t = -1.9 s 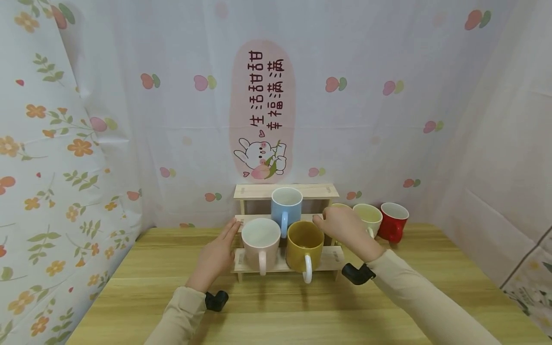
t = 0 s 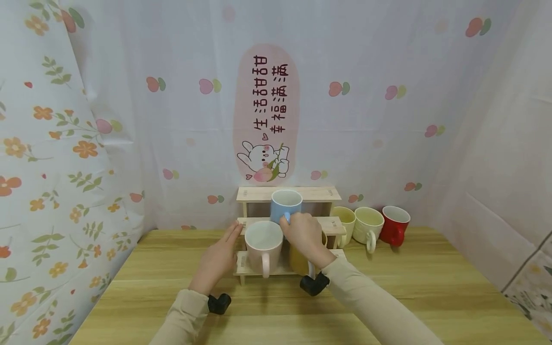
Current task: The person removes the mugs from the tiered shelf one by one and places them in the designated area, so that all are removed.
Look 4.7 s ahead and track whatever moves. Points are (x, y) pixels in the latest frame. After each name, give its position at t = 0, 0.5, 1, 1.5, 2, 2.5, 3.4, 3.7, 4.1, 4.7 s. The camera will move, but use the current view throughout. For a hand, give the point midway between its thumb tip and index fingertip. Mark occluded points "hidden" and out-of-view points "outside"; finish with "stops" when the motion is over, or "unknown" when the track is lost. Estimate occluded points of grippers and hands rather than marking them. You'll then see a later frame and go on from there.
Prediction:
light blue mug: (286, 206) (287, 202) (300, 196) (327, 198) (362, 208) (369, 228) (362, 249) (362, 249) (363, 245) (362, 243)
right hand: (293, 226) (296, 219) (311, 215) (340, 218) (375, 228) (381, 246) (374, 264) (373, 265) (371, 263) (367, 263)

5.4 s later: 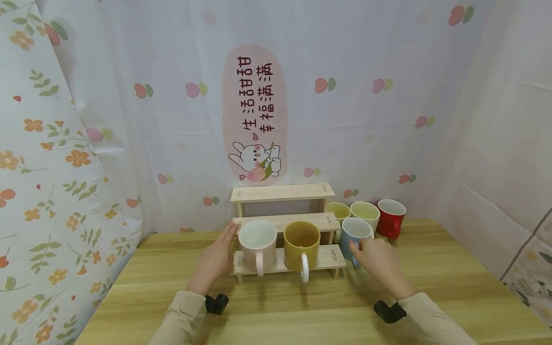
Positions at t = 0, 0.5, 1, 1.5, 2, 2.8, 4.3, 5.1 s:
mustard mug with white handle: (302, 245) (302, 245) (302, 245) (302, 245) (302, 244) (311, 242) (389, 242) (395, 251)
right hand: (361, 252) (348, 257) (329, 265) (306, 272) (312, 269) (326, 265) (406, 266) (410, 268)

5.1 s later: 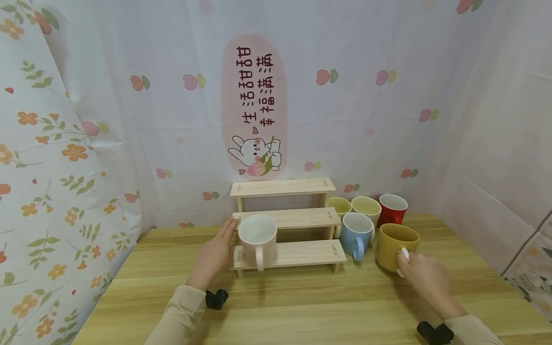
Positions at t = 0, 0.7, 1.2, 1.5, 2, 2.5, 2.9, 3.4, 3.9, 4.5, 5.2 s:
mustard mug with white handle: (397, 246) (393, 237) (392, 233) stops
right hand: (412, 263) (403, 258) (399, 254) (398, 252) (396, 251) (388, 256) (374, 261) (350, 264) (317, 267) (278, 273) (270, 269)

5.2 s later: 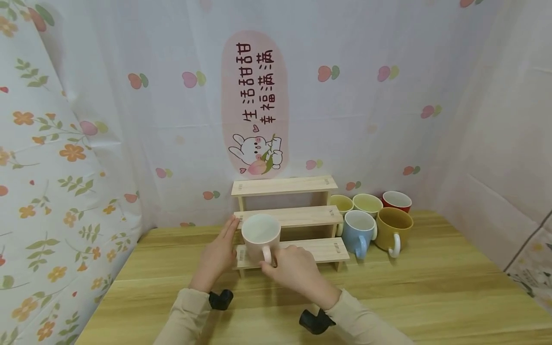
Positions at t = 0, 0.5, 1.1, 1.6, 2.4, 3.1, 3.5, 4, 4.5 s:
pale pink mug: (261, 239) (265, 237) (266, 238) (276, 239) (313, 240) (352, 245) (370, 248) (384, 254) (386, 260)
right hand: (273, 268) (284, 260) (282, 257) (292, 260) (330, 262) (369, 269) (387, 272) (403, 276) (405, 279)

